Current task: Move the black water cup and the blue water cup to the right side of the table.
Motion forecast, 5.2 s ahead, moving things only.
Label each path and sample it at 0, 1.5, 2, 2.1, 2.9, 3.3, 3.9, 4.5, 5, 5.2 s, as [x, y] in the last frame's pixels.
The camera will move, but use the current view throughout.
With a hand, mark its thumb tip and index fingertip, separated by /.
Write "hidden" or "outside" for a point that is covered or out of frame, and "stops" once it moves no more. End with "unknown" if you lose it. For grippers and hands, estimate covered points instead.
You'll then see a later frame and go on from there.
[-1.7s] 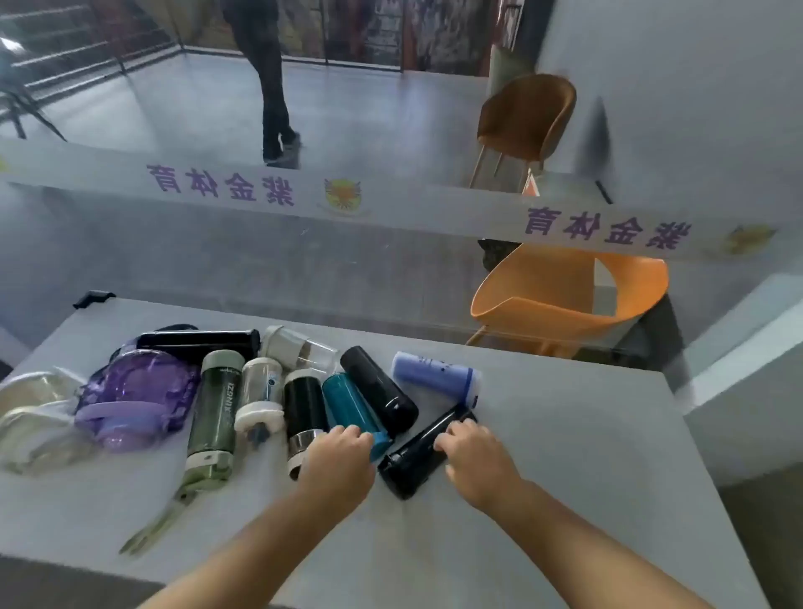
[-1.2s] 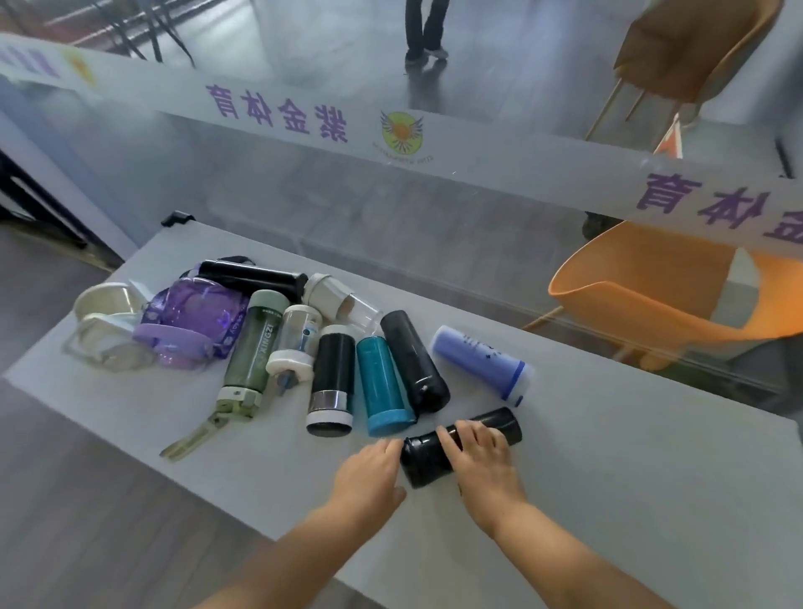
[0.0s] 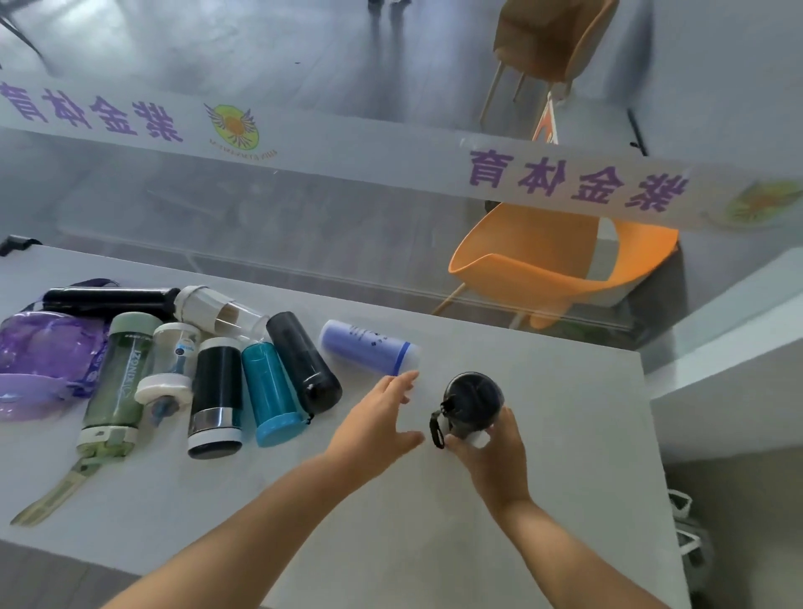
glossy black bottle with loop: [469, 408] [495, 385] [482, 393] stops
light blue bottle: [369, 348] [439, 356] [435, 373] stops
dark gray flip-lid bottle: [302, 362] [302, 362] [302, 362] [302, 362] [296, 354] [302, 349] [361, 350] [374, 348] stops
left hand: [429, 432]/[419, 364] [445, 384]/[430, 330] [437, 404]/[419, 342] [420, 406]/[395, 337] [232, 388]/[233, 354] [237, 376]/[245, 346] [251, 385]/[262, 359] [201, 409]/[208, 381] [184, 445]/[190, 410] [212, 435]/[221, 395]
right hand: [446, 441]/[470, 405] [486, 400]/[509, 353] [459, 414]/[505, 353] [460, 410]/[514, 355] [286, 396]/[318, 373] [288, 372]/[322, 340] [343, 356]/[371, 317] [296, 378]/[318, 337] [237, 432]/[288, 411] [249, 438]/[300, 403]

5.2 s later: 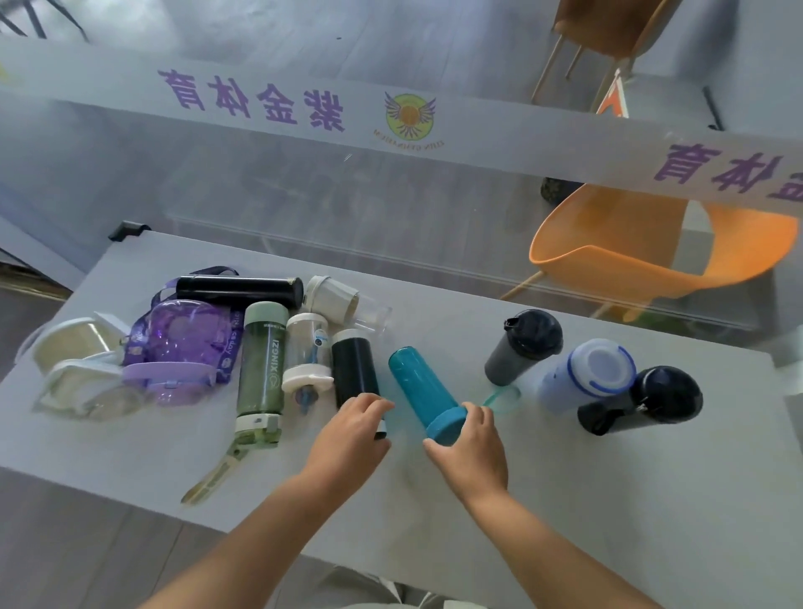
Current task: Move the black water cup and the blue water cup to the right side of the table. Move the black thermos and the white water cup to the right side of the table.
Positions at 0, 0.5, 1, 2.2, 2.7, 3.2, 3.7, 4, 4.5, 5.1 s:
teal bottle: [427, 394] [533, 434] [550, 437] [572, 450] stops
black thermos with silver band: [356, 374] [356, 374] [356, 374] [362, 383] [420, 412] [489, 399] [484, 399] [499, 404] stops
clear cup with figurine lid: [307, 357] [307, 357] [307, 357] [308, 353] [309, 359] [309, 359] [309, 359] [310, 349] [324, 371] [398, 391]
left hand: [394, 431]/[396, 391] [501, 452]/[521, 409] [530, 457]/[543, 415] [266, 413]/[281, 406] [372, 415]/[402, 372] [462, 416]/[473, 390] [411, 394]/[424, 369] [303, 381]/[316, 364] [285, 409]/[293, 357] [366, 402]/[380, 361]
right hand: [421, 434]/[462, 401] [512, 442]/[568, 418] [543, 442]/[597, 420] [330, 431]/[372, 412] [384, 426]/[436, 402] [465, 407]/[513, 375] [444, 394]/[487, 356] [331, 396]/[347, 364] [318, 384]/[326, 401] [410, 415]/[398, 414]

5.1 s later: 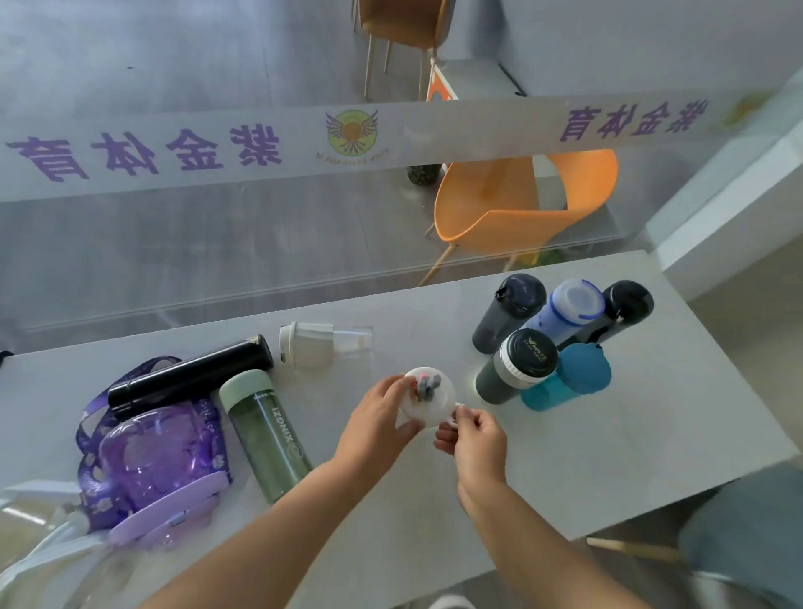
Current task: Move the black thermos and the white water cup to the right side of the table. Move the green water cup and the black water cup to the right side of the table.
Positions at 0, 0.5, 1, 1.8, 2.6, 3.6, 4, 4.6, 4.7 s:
clear cup with white sleeve: [324, 344] [326, 346] [344, 348] [411, 330] [399, 326] stops
green translucent bottle: [266, 434] [266, 434] [266, 434] [266, 434] [250, 456] [285, 438] [344, 398] [365, 399] [362, 401]
left hand: [420, 418]/[414, 374] [312, 365]/[294, 312] [314, 367]/[316, 322] [400, 347]/[416, 301] [217, 508]/[224, 471] [286, 481]/[271, 427] [354, 433]/[321, 380] [365, 430]/[347, 383] [353, 432]/[339, 384]
right hand: [463, 409]/[453, 414] [460, 417]/[475, 405] [456, 415]/[459, 394] [452, 409]/[451, 390] [267, 537]/[311, 491] [319, 463]/[350, 419] [334, 416]/[357, 359] [350, 414]/[372, 348] [343, 411]/[369, 338]

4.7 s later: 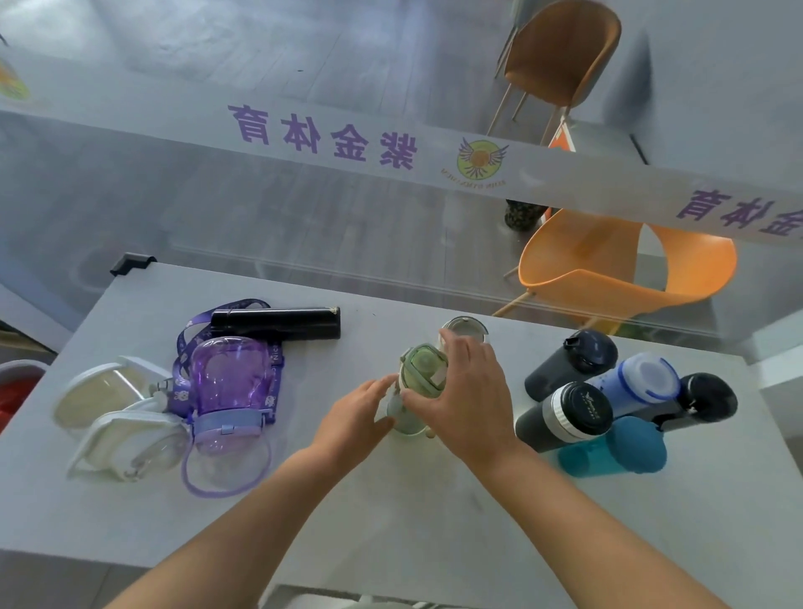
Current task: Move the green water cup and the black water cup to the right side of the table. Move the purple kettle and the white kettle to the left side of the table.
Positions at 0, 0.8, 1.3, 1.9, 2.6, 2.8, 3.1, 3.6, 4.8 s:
slim black thermos: [276, 323] [275, 319] [282, 314] [342, 305] [380, 324] [362, 323] [375, 320] stops
purple kettle with strap: [230, 392] [230, 392] [223, 387] [213, 382] [213, 382] [213, 382] [213, 382] [219, 384] [245, 373]
left hand: [394, 415]/[396, 369] [167, 299]/[175, 284] [154, 302]/[164, 291] [279, 307]/[300, 278] [247, 328]/[264, 302] [192, 339]/[208, 311] [185, 361]/[194, 321] [212, 367]/[221, 319] [215, 340]/[237, 339]
right hand: [399, 386]/[440, 333] [208, 305]/[217, 292] [200, 313]/[213, 292] [308, 290]/[331, 261] [361, 312]/[385, 284] [325, 314]/[338, 275] [217, 400]/[256, 373] [193, 446]/[235, 430] [209, 334]/[251, 338]

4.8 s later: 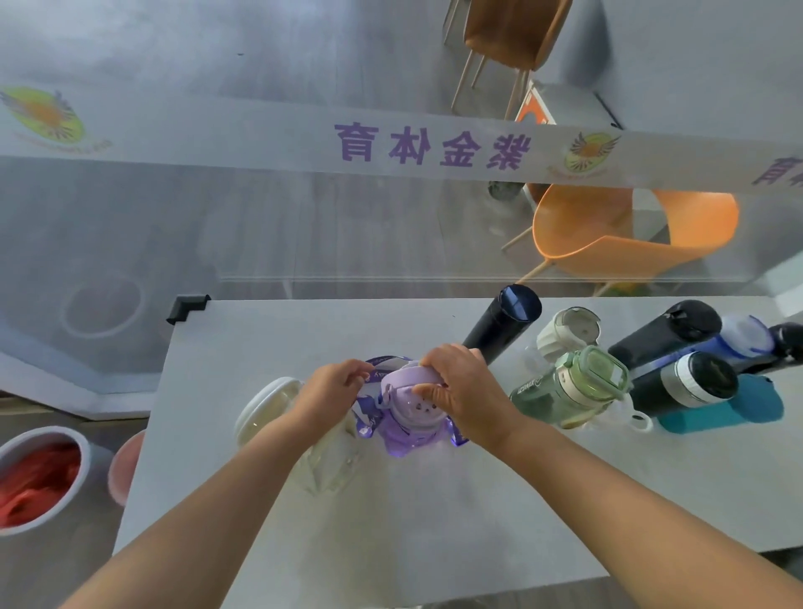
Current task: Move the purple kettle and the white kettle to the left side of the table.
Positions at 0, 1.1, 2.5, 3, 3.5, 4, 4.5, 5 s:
purple kettle with strap: [412, 407] [411, 382] [411, 382] [411, 382] [411, 382] [388, 385] [400, 382] [354, 344]
white translucent kettle: [305, 437] [306, 470] [146, 415] [171, 403] [199, 362] [218, 332] [235, 329] [239, 323]
left hand: [354, 378]/[370, 372] [326, 472]/[301, 445] [166, 399]/[182, 371] [226, 428]/[210, 342] [218, 381]/[219, 314] [221, 347]/[222, 287] [225, 348]/[227, 283] [228, 345]/[228, 277]
right hand: [411, 380]/[422, 372] [377, 422]/[367, 423] [196, 403]/[234, 350] [247, 396]/[270, 355] [313, 403]/[307, 372] [359, 384]/[349, 353] [377, 399]/[383, 339] [339, 347]/[339, 300]

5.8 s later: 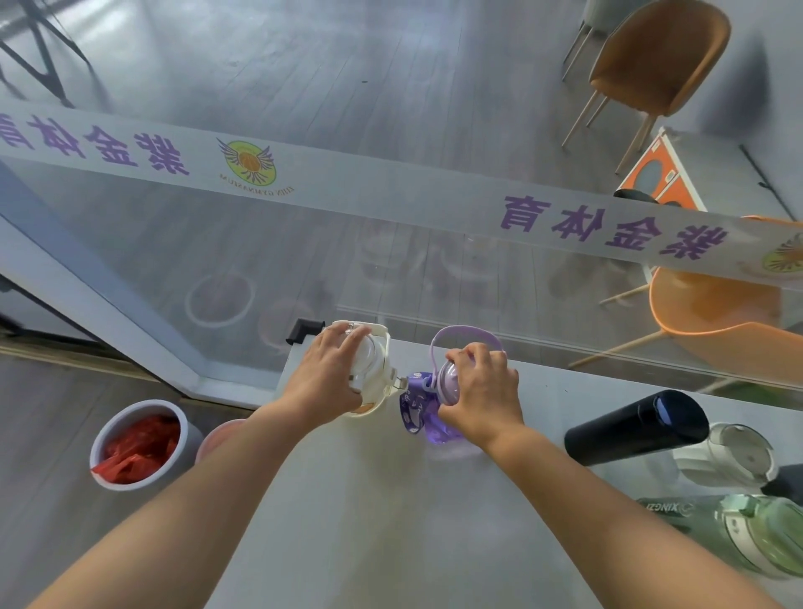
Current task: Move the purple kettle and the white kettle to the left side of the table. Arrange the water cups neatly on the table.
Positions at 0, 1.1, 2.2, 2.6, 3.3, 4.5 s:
green translucent bottle: [730, 530] [730, 530] [730, 530] [730, 530] [714, 525] [619, 418]
slim black thermos: [635, 427] [635, 427] [603, 420] [565, 410] [570, 414] [572, 405]
white translucent kettle: [366, 368] [346, 364] stops
left hand: [358, 392]/[368, 325] [428, 433]/[444, 353] [646, 434]/[652, 386] [599, 424]/[609, 371] [608, 428]/[611, 373] [602, 412]/[600, 356]
right hand: [442, 401]/[449, 353] [539, 512]/[569, 454] [720, 425]/[703, 393] [721, 425]/[707, 400] [798, 560]/[781, 480] [664, 425]/[666, 354]

